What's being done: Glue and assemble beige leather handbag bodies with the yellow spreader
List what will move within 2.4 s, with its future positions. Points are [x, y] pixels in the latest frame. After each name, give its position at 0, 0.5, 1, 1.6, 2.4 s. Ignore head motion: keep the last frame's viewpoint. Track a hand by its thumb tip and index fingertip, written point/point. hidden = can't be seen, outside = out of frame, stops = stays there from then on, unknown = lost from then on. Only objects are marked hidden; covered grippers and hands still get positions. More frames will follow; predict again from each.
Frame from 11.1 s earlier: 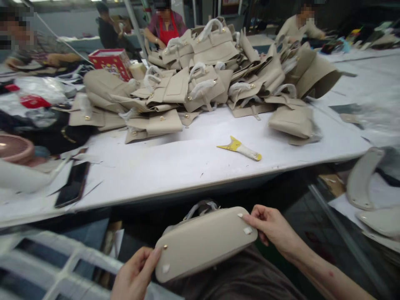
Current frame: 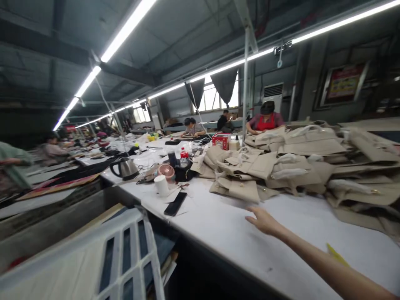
beige open-bottom handbag body: [239, 189] [233, 183] [250, 205] [279, 266] [293, 270]
beige handbag body with clasp: hidden hidden [220, 176] [220, 204] [228, 208]
right hand: [248, 217]/[246, 212] [248, 186]/[244, 183] [279, 219]/[273, 222] outside [274, 285]/[284, 259]

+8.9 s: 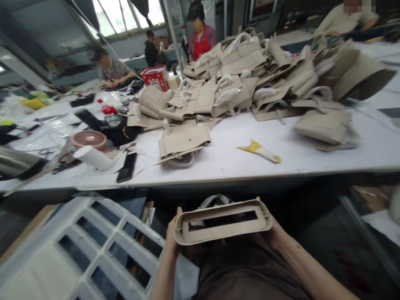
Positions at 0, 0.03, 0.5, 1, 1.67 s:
beige open-bottom handbag body: [223, 223] [220, 223] [214, 223] [216, 223] [222, 221]
right hand: [254, 199]/[241, 212] [257, 200]/[243, 214] [260, 211]/[267, 227] [253, 213]/[262, 226] [256, 216]/[264, 228]

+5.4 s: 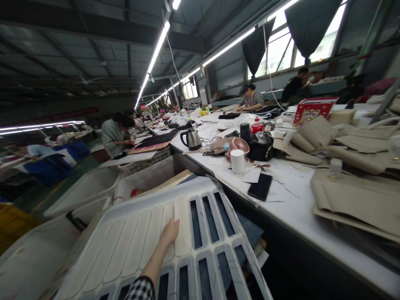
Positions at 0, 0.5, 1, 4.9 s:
cream oblong base insert: [182, 225] [161, 190] hidden hidden
left hand: [180, 219]/[177, 223] [161, 186]/[165, 193] unknown

